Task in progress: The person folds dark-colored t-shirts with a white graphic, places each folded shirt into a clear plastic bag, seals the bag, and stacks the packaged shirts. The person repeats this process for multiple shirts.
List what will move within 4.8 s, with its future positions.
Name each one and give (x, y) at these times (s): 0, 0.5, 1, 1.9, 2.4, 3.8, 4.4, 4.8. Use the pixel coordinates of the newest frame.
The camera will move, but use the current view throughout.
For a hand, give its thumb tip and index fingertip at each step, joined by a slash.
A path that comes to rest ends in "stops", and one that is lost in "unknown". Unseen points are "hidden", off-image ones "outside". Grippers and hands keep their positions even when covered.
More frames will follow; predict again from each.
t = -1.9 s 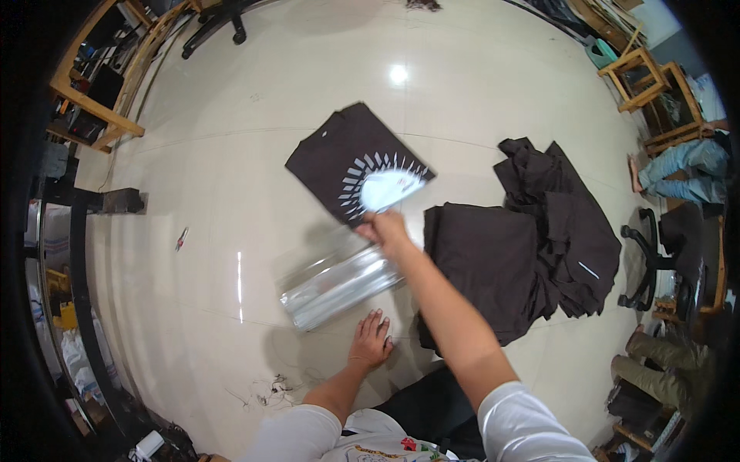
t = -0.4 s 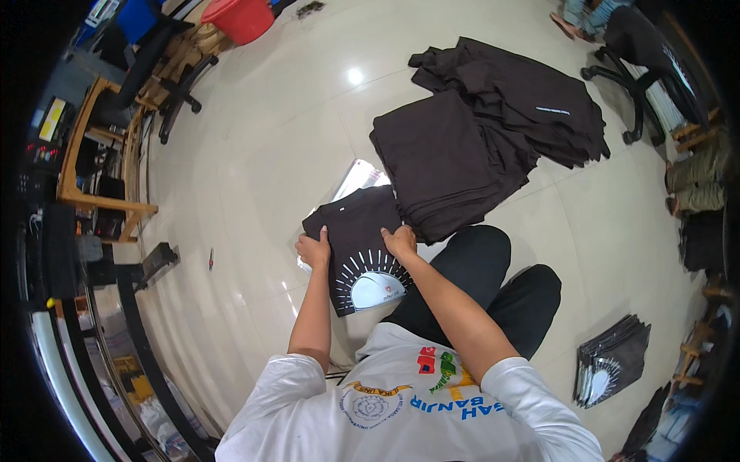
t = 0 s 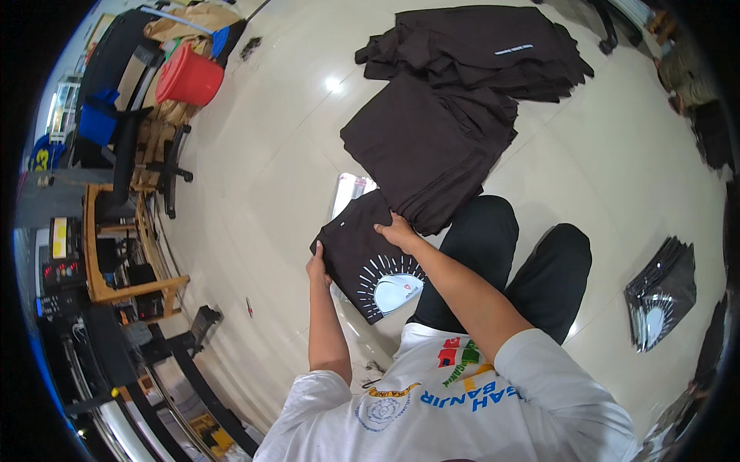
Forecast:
folded dark t-shirt with white graphic: (368, 254) (361, 263) (405, 270) (505, 303) (512, 318) (578, 360) stops
stack of clear plastic bags: (349, 196) (349, 196) (349, 196) (349, 196) (349, 196) (344, 232) (355, 238) (357, 240)
left hand: (320, 242)/(325, 249) (322, 251)/(321, 260) (424, 289)/(401, 246) (468, 239)/(465, 242) (476, 255)/(473, 248) (337, 257)/(337, 255) (340, 260)/(324, 255) (338, 259)/(328, 259)
right hand: (374, 226)/(387, 213) (367, 233)/(360, 217) (423, 276)/(425, 220) (572, 301)/(583, 298) (566, 320)/(584, 315) (594, 379)/(617, 329) (596, 372)/(618, 320) (591, 371)/(613, 319)

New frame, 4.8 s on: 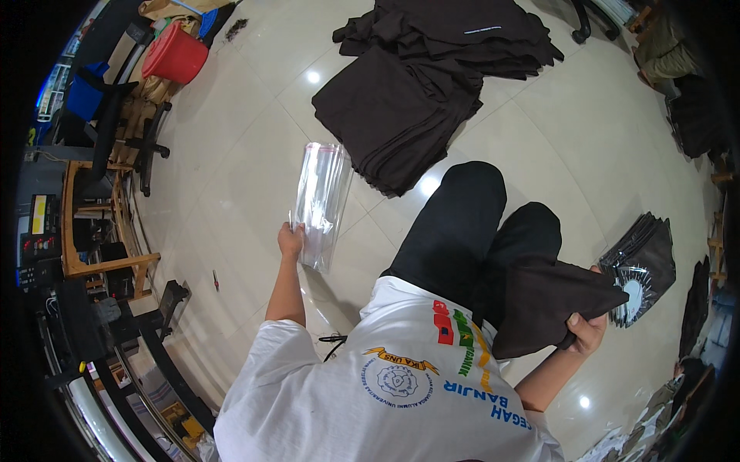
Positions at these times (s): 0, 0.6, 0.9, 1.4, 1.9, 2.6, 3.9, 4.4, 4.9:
folded dark t-shirt with white graphic: (550, 304) (549, 302) (546, 304) (556, 311) (515, 292) (502, 284) (553, 304) (543, 297) (540, 295)
clear plastic bag: hidden hidden (303, 211) (340, 182) (452, 205) (483, 205) (538, 167) (480, 184) (469, 202)
stack of clear plastic bags: (323, 206) (296, 211) stops
left hand: (304, 226)/(294, 227) (278, 232)/(274, 235) (297, 213)/(297, 215) (362, 191)/(360, 179) (501, 216)/(500, 207) (450, 177)/(438, 182) (527, 174)/(521, 132) (416, 218)/(420, 199) (414, 227)/(426, 220)
right hand: (569, 320)/(586, 266) (569, 317)/(584, 266) (566, 318)/(580, 266) (578, 323)/(589, 265) (531, 278)/(525, 244) (514, 268)/(509, 241) (570, 316)/(576, 270) (559, 308)/(561, 265) (556, 305)/(561, 263)

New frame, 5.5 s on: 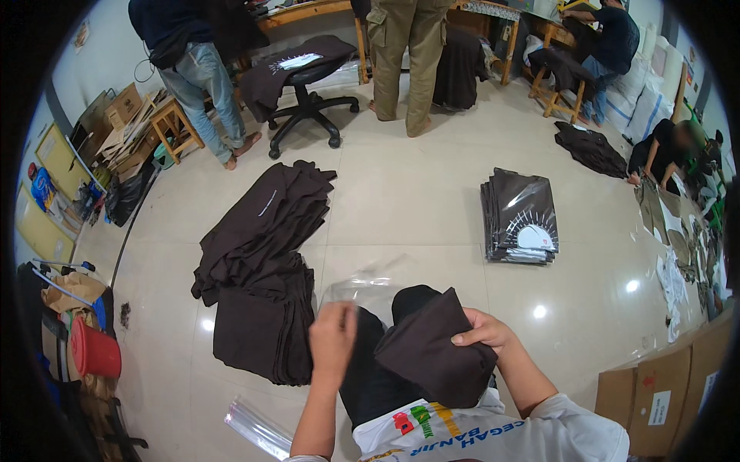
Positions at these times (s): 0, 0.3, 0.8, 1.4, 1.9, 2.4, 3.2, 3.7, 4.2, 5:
folded dark t-shirt with white graphic: (437, 350) (440, 346) (444, 352) (442, 339) (435, 331) (437, 334) (434, 329) (440, 324) (447, 323) (453, 330)
clear plastic bag: (368, 295) (375, 321) (380, 317) (403, 319) (431, 299) (436, 322) (436, 325) (440, 321) (447, 321) (457, 317)
left hand: (351, 311)/(349, 309) (402, 327)/(394, 323) (385, 305)/(392, 295) (437, 321)/(431, 299) (407, 313)/(395, 303) (417, 344)/(423, 334) (414, 350)/(414, 347) (412, 311)/(403, 304) (404, 304)/(410, 289) (434, 305)/(447, 307)
right hand: (454, 342)/(433, 317) (454, 337)/(433, 316) (452, 337)/(438, 316) (446, 314)/(437, 302) (445, 310)/(438, 298) (447, 315)/(450, 310) (459, 344)/(461, 337) (469, 345)/(470, 336) (485, 344)/(490, 336) (460, 352)/(464, 347)

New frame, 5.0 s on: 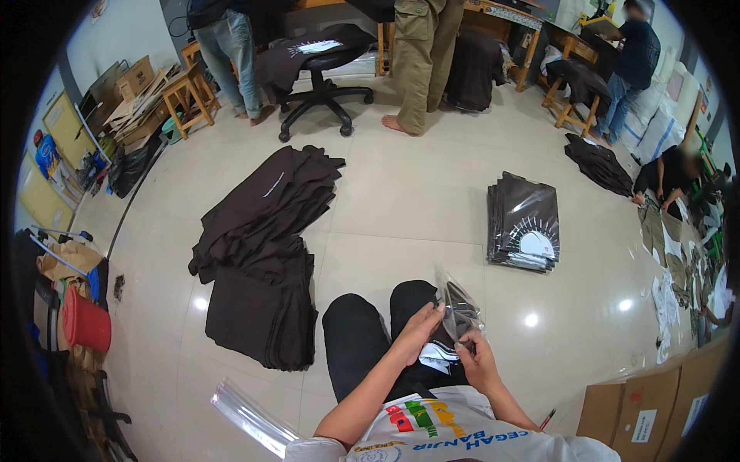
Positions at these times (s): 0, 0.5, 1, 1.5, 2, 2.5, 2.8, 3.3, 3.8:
folded dark t-shirt with white graphic: (451, 327) (448, 331) (421, 334) (409, 331) (392, 329) (392, 336) (391, 333) (386, 326) (374, 329)
clear plastic bag: (456, 314) (442, 317) (414, 334) (402, 331) (382, 329) (383, 336) (383, 334) (379, 327) (372, 329)
left hand: (434, 300)/(447, 303) (429, 310)/(442, 305) (364, 343)/(380, 331) (361, 344)/(376, 333) (367, 358)/(370, 348) (380, 380)/(355, 355) (416, 355)/(417, 344) (418, 354)/(423, 348) (414, 360)/(418, 353)
right hand: (456, 350)/(461, 345) (456, 330)/(459, 327) (425, 399)/(409, 392) (385, 349)/(384, 325) (345, 351)/(339, 328) (350, 353)/(347, 333) (357, 346)/(348, 332) (340, 336)/(334, 322) (329, 345)/(309, 339)

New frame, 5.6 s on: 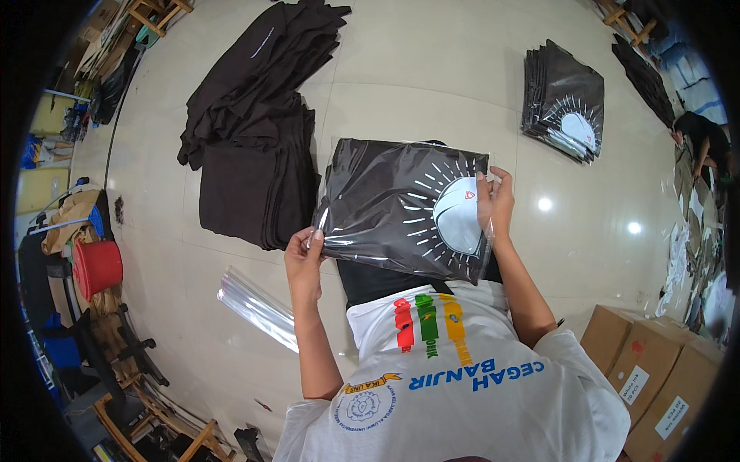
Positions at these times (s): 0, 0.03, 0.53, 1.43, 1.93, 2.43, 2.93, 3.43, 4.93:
folded dark t-shirt with white graphic: (405, 210) (405, 211) (404, 219) (410, 223) (403, 220) (430, 165) (459, 149) (447, 131) (405, 203)
clear plastic bag: (405, 210) (405, 211) (404, 219) (410, 223) (403, 220) (430, 165) (459, 149) (447, 131) (405, 205)
left hand: (318, 234)/(317, 230) (315, 233)/(316, 229) (322, 255)/(324, 254) (412, 152)/(404, 152) (461, 161)/(448, 147) (456, 101)/(447, 105) (235, 121)/(232, 70) (245, 133)/(249, 128) (364, 278)/(354, 277)
right hand: (481, 175)/(492, 172) (482, 176)/(493, 173) (484, 184)/(495, 180) (487, 192)/(494, 183) (466, 233)/(493, 209) (485, 227)/(491, 210) (622, 148)/(624, 116) (573, 119)/(560, 96) (368, 281)/(370, 273)

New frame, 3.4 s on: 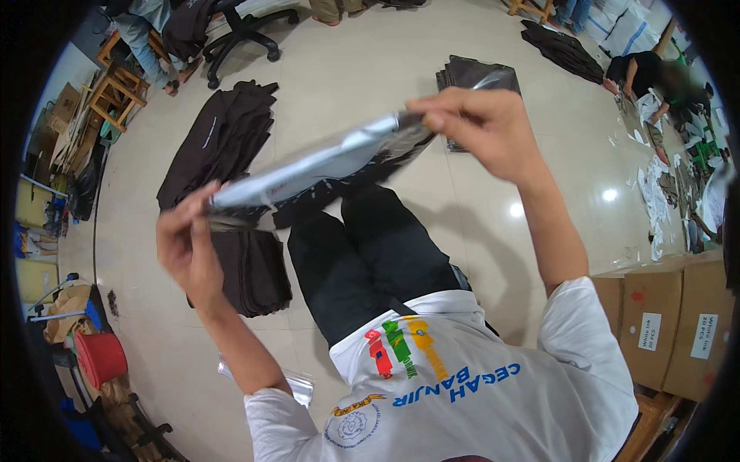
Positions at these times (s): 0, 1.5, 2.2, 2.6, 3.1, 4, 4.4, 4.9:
folded dark t-shirt with white graphic: (324, 176) (350, 246) (347, 246) (350, 245) (358, 245) stops
clear plastic bag: (324, 176) (351, 247) (348, 247) (351, 248) (358, 248) stops
left hand: (198, 212)/(200, 208) (334, 320)/(324, 321) (336, 320)/(327, 318) (335, 327)/(325, 333) (333, 332)/(326, 337) (327, 327)/(323, 332) (327, 322)/(322, 330) (338, 320)/(331, 292)
right hand: (427, 122)/(413, 109) (336, 321)/(337, 314) (341, 324)/(343, 316) (459, 292)/(459, 288) (449, 272)/(441, 263) (447, 268)/(443, 266) (440, 267)/(445, 265) (428, 261)/(433, 264)

